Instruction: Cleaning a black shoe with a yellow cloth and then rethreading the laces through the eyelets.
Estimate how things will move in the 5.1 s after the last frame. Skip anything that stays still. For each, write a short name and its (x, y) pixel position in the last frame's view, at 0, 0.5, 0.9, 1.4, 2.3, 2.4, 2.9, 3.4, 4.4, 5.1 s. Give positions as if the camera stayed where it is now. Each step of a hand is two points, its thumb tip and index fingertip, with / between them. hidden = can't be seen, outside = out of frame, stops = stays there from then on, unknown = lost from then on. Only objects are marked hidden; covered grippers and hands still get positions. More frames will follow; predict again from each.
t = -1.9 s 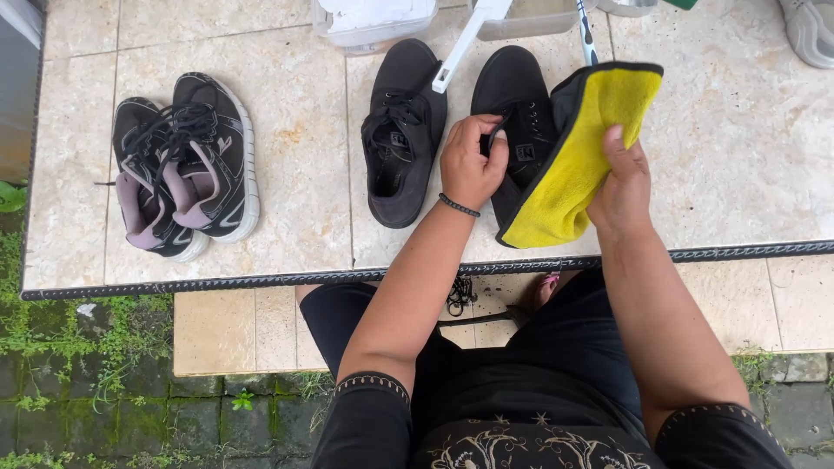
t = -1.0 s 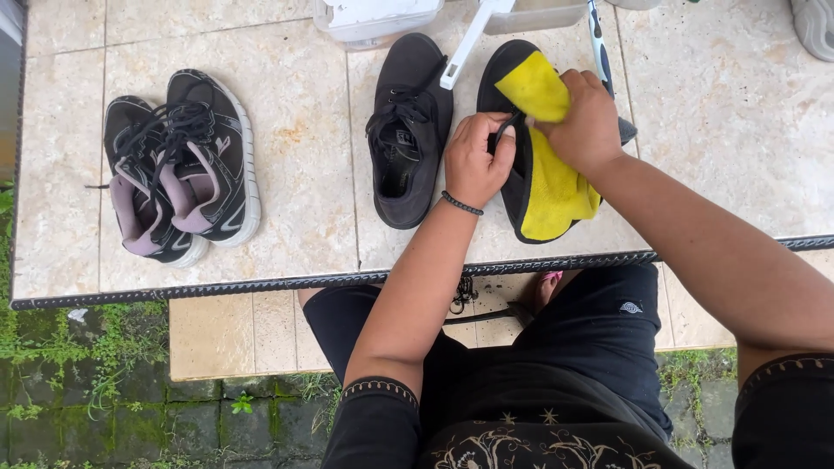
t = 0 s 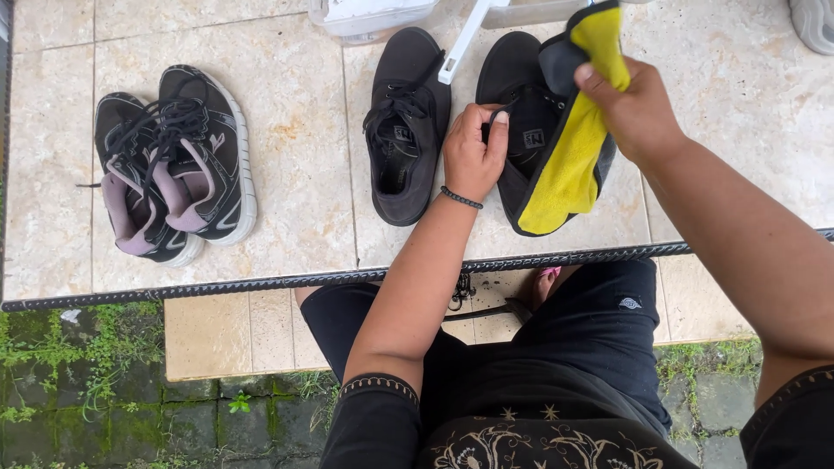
yellow and grey cloth: (576, 130) (545, 161) (549, 156) (560, 131) (551, 153) (550, 152) (553, 153) (574, 144) (574, 145) (565, 137)
right hand: (583, 74)/(579, 72) (508, 137)/(513, 106) (524, 133)/(524, 88) (558, 90)/(563, 70) (536, 169)/(529, 119) (529, 167)/(526, 117) (533, 171)/(524, 120) (583, 138)/(603, 112) (570, 126)/(591, 97) (535, 156)/(534, 103)

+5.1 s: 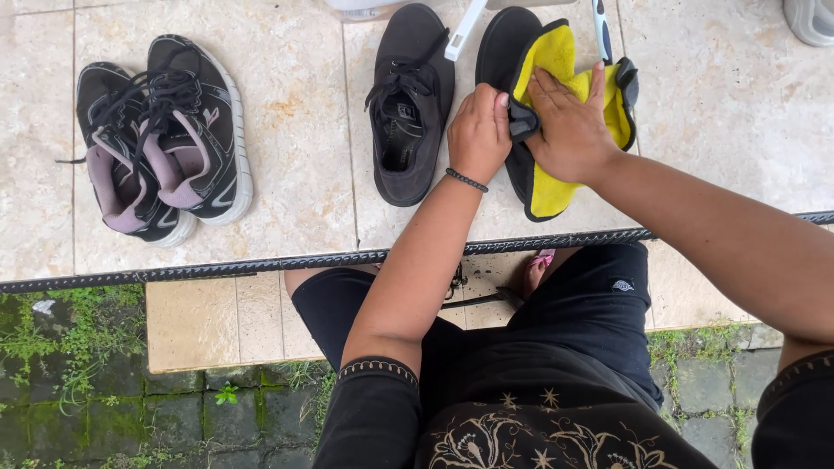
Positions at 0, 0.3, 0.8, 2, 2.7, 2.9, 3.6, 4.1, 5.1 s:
yellow and grey cloth: (567, 115) (567, 112) (568, 114) (565, 112) (567, 115) (571, 129) (581, 114) (584, 127) (551, 87)
left hand: (503, 97)/(498, 103) (502, 94)/(494, 101) (501, 94)/(493, 100) (504, 92)/(496, 99) (506, 90)/(498, 100) (505, 92)/(496, 101) (521, 113)/(518, 105) (554, 115)/(517, 81) (511, 118)/(470, 83)
right hand: (536, 133)/(537, 79) (529, 134)/(536, 117) (533, 137)/(539, 126) (531, 141)/(527, 95) (540, 152)/(526, 125) (589, 134)/(590, 160) (546, 103)/(536, 86) (562, 120)/(566, 95) (521, 81)/(521, 42)

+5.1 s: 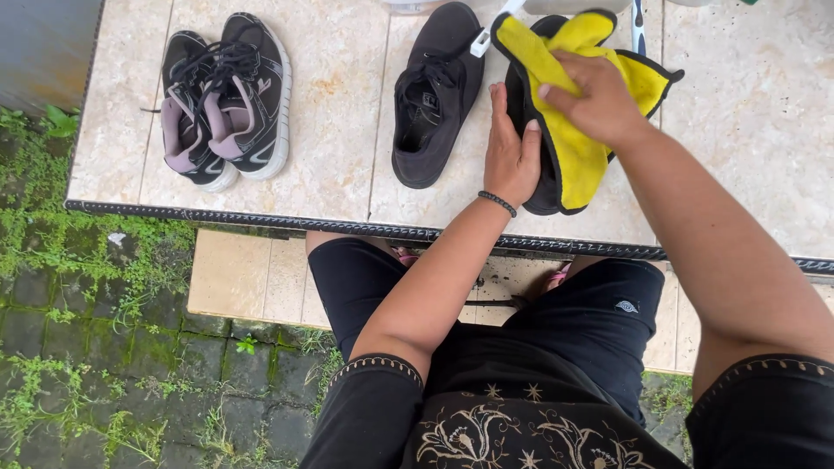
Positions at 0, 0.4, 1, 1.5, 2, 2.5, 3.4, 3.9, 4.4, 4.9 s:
yellow and grey cloth: (577, 102) (608, 100) (626, 158) (578, 164) (608, 172) (585, 164) (579, 161) (602, 154) (616, 188) (605, 186)
black canvas shoe without laces: (534, 120) (542, 116) (543, 119) (543, 121) (552, 138) (544, 129) (542, 125) (550, 122) (554, 129) (548, 131)
left hand: (532, 125)/(500, 90) (525, 124)/(496, 87) (521, 126)/(507, 90) (520, 128)/(510, 95) (554, 117)/(516, 97) (540, 142)/(523, 101) (539, 149)/(519, 103) (543, 148)/(527, 105) (546, 147)/(528, 104) (537, 144)/(521, 105)
right hand: (548, 93)/(553, 58) (628, 81)/(618, 76) (680, 163)/(661, 146) (534, 203)/(574, 156) (591, 203)/(604, 181) (569, 192)/(558, 163) (553, 186)/(558, 174) (580, 180)/(596, 147) (608, 228)/(618, 209) (604, 213)/(614, 196)

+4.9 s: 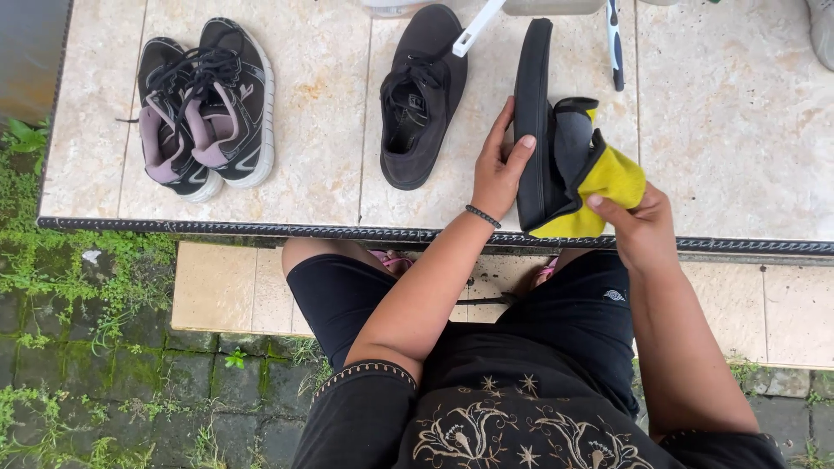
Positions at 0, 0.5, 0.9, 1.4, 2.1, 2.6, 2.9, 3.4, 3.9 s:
yellow and grey cloth: (593, 176) (550, 102) (595, 82) (621, 88) (634, 45) (585, 72) (611, 54) (609, 44) (632, 53)
black canvas shoe without laces: (537, 128) (533, 141) (556, 143) (529, 116) (576, 130) (544, 148) (553, 139) (558, 128) (572, 126)
left hand: (527, 140)/(510, 105) (514, 142)/(503, 108) (544, 168)/(531, 116) (546, 141)/(498, 84) (581, 200)/(566, 121) (551, 176)/(529, 105) (573, 190)/(545, 108) (577, 188)/(547, 99) (552, 205)/(565, 113)
right hand: (593, 202)/(602, 185) (526, 132)/(525, 97) (588, 79)/(578, 73) (631, 125)/(595, 92) outside/(634, 1) (561, 98)/(552, 83) (599, 38)/(580, 39) (603, 39)/(583, 32) outside/(657, 2)

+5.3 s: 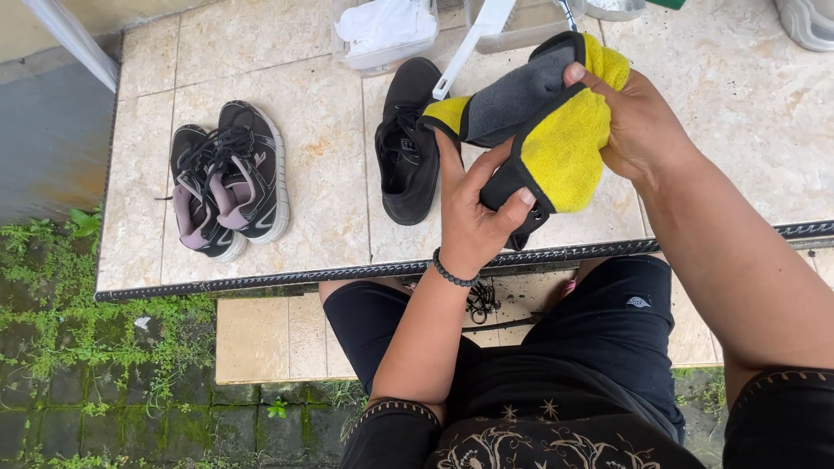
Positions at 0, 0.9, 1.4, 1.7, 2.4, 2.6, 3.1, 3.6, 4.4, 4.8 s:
yellow and grey cloth: (547, 120) (541, 113) (519, 219) (537, 129) (564, 162) (551, 181) (543, 236) (581, 192) (565, 176) (578, 175)
black canvas shoe without laces: (515, 182) (496, 169) (464, 175) (467, 179) (480, 181) (476, 182) (516, 171) (521, 165) (502, 139) (499, 142)
left hand: (533, 195)/(521, 143) (517, 191)/(478, 144) (438, 176)/(427, 149) (444, 179)/(431, 150) (477, 194)/(453, 161) (465, 190)/(443, 159) (490, 207)/(475, 169) (501, 173)/(492, 154) (503, 188)/(474, 146) (501, 184)/(478, 147)
right hand: (581, 73)/(563, 75) (540, 111)/(512, 106) (501, 144)/(501, 160) (573, 112)/(528, 101) (602, 177)/(567, 144) (548, 203)/(520, 192) (550, 205)/(531, 188) (559, 210)/(563, 194) (574, 145)/(585, 137) (586, 159)/(602, 146)

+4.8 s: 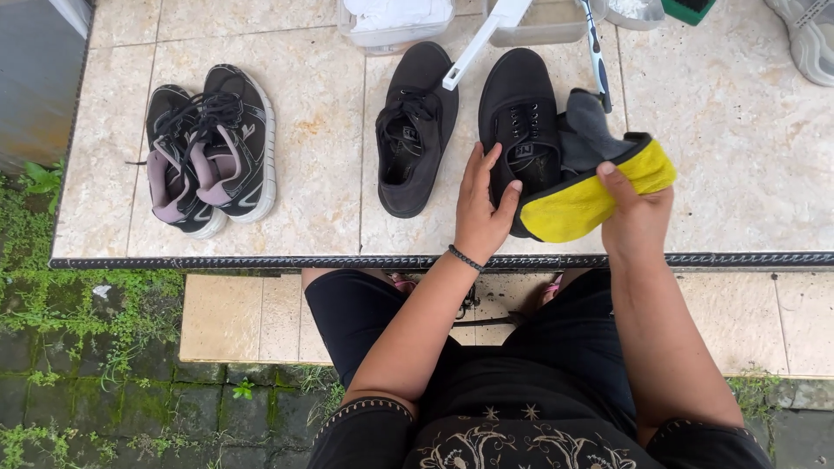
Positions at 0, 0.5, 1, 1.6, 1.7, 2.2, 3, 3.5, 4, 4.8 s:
yellow and grey cloth: (597, 180) (644, 189) (598, 214) (572, 137) (562, 157) (570, 184) (571, 151) (550, 142) (558, 140) (536, 153)
black canvas shoe without laces: (521, 137) (548, 147) (531, 132) (514, 119) (514, 116) (503, 108) (505, 116) stops
white long-handled brush: (489, 29) (489, 29) (489, 29) (489, 29) (489, 29) (476, 31) (464, 41) stops
left hand: (517, 181)/(499, 140) (536, 213)/(513, 218) (525, 191)/(510, 204) (536, 176)/(528, 172) (526, 179)/(525, 172) (491, 162)/(495, 164) (508, 166)/(505, 160) (513, 179)/(516, 168) (520, 180)/(512, 168) (520, 190)/(505, 151)
right hand: (607, 164)/(625, 152) (662, 184)/(677, 172) (611, 215)/(617, 200) (536, 174)/(546, 142) (541, 172)/(541, 156) (569, 204)/(559, 181) (559, 156)/(558, 142) (550, 128)/(555, 122) (555, 122)/(565, 115) (525, 172)/(530, 151)

